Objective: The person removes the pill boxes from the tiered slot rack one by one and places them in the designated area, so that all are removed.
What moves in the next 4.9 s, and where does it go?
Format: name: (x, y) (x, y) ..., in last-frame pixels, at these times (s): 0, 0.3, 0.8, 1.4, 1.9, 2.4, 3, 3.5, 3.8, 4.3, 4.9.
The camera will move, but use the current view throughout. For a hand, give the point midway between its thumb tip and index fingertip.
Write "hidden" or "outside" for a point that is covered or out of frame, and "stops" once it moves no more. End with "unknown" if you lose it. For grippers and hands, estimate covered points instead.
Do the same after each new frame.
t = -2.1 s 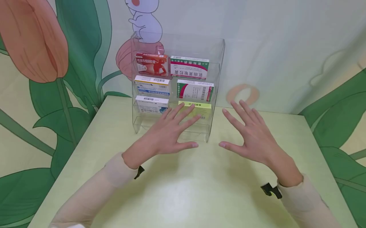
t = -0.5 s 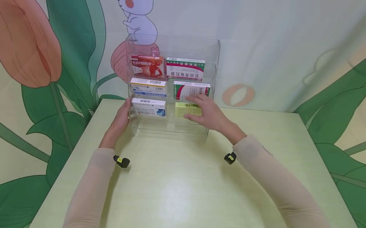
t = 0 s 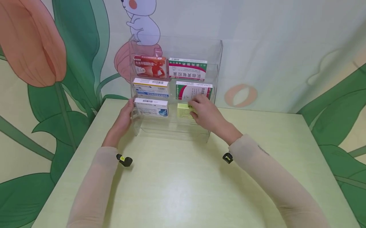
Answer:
yellow pill box: (193, 112) (193, 111) (205, 99) (236, 114) (233, 122) (231, 124) stops
right hand: (189, 110) (190, 109) (213, 99) (238, 112) (234, 119) (233, 120) (233, 121) (231, 117) (220, 108) (179, 110) (154, 111)

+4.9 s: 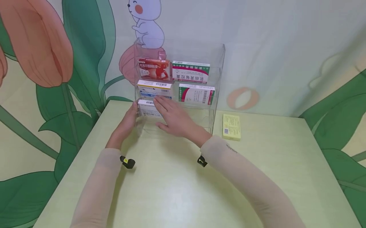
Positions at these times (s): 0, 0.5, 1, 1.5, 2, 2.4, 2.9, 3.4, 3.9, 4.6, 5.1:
white pill box with blue picture: (154, 109) (154, 109) (159, 112) (169, 109) (215, 108) (248, 113) (254, 127) (251, 130) stops
right hand: (157, 113) (158, 115) (164, 112) (175, 109) (222, 110) (250, 115) (255, 127) (253, 128) (252, 126) (213, 93) (195, 93)

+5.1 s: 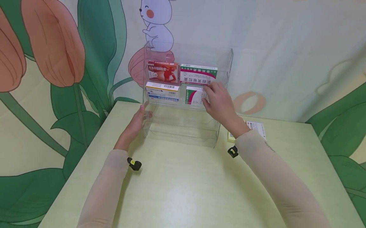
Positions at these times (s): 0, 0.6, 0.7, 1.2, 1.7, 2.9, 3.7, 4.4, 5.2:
white, green and magenta pill box: (202, 98) (202, 97) (202, 97) (202, 97) (202, 97) (201, 92) (268, 112) (282, 135) (278, 138)
right hand: (202, 95) (201, 96) (201, 96) (201, 96) (201, 96) (207, 92) (270, 112) (281, 133) (279, 136)

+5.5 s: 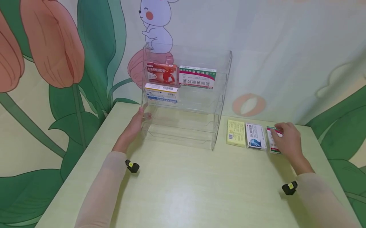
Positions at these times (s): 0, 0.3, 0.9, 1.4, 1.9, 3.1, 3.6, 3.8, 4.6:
white pill box with blue and orange stripes: (161, 93) (161, 93) (161, 93) (161, 93) (164, 89) (234, 146) (240, 157) (240, 159) (238, 159)
right hand: (265, 127) (234, 108) (174, 95) (164, 96) (173, 93) (240, 147) (243, 158) stops

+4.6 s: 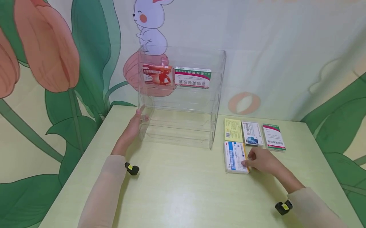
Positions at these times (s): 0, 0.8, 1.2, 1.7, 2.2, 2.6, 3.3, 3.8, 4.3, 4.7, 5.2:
white, green and magenta pill box: (193, 77) (193, 77) (193, 77) (192, 78) (192, 77) (198, 66) (254, 118) (264, 156) (260, 162) stops
right hand: (240, 158) (206, 94) (193, 78) (192, 79) (193, 78) (208, 71) (255, 118) (264, 152) (260, 159) (261, 159) (234, 124)

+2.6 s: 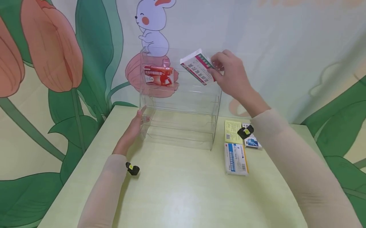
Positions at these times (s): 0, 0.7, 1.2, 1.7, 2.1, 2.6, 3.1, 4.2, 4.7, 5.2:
white, green and magenta pill box: (198, 67) (254, 119) (265, 158) (260, 164) stops
red pill box: (159, 76) (159, 76) (159, 76) (159, 76) (159, 76) (159, 76) (159, 76) (163, 72) (176, 70) (215, 77)
right hand: (208, 72) (255, 120) (264, 154) (260, 161) (261, 161) (234, 125) (185, 99) (170, 76) (184, 76) (222, 82)

